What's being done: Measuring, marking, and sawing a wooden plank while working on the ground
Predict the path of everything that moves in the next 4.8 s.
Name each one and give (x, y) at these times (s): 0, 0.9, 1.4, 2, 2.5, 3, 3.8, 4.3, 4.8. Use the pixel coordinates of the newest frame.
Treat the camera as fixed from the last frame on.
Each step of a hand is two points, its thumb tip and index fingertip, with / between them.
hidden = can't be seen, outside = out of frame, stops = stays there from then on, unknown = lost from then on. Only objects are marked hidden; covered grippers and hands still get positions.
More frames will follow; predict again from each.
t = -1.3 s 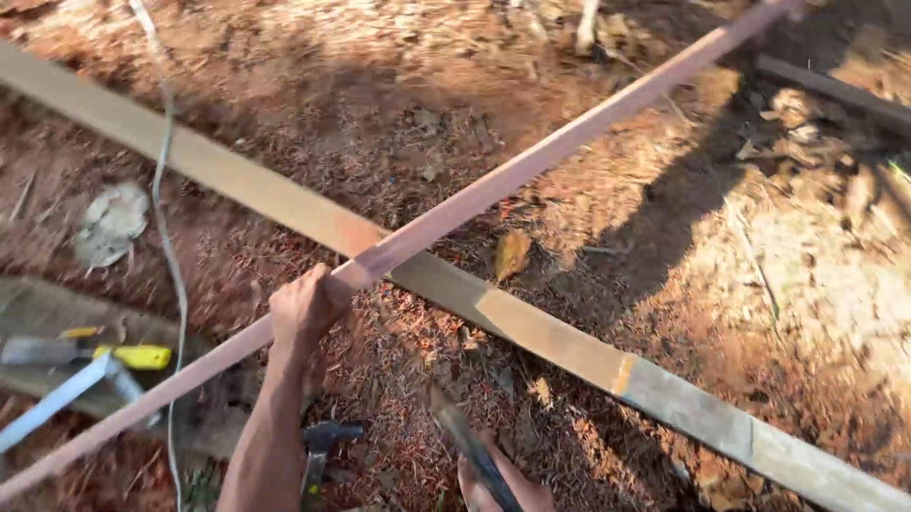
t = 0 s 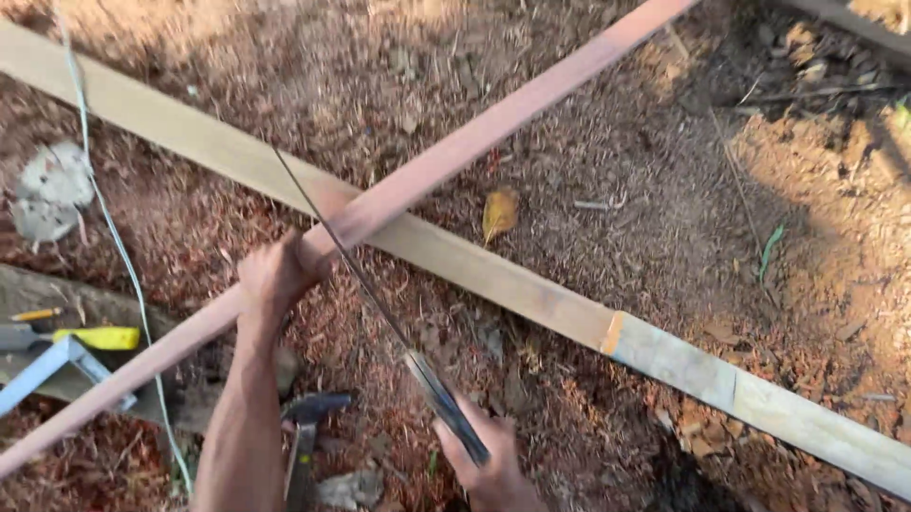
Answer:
hand saw with dark handle: (391, 327) (402, 321) (345, 253) (346, 259) (379, 289) (391, 318) (340, 240) (393, 292) (415, 337)
long narrow reddish wooden plank: (373, 209) (400, 191) (394, 191) (406, 186) (402, 187) (390, 192) (403, 183) stops
right hand: (444, 421)/(438, 396) (455, 418)/(452, 396) (391, 336)/(403, 306) (385, 328)/(380, 312) (424, 367)/(420, 348) (438, 411)/(442, 404) (379, 322)/(380, 314) (442, 376)/(442, 365) (453, 414)/(448, 384)

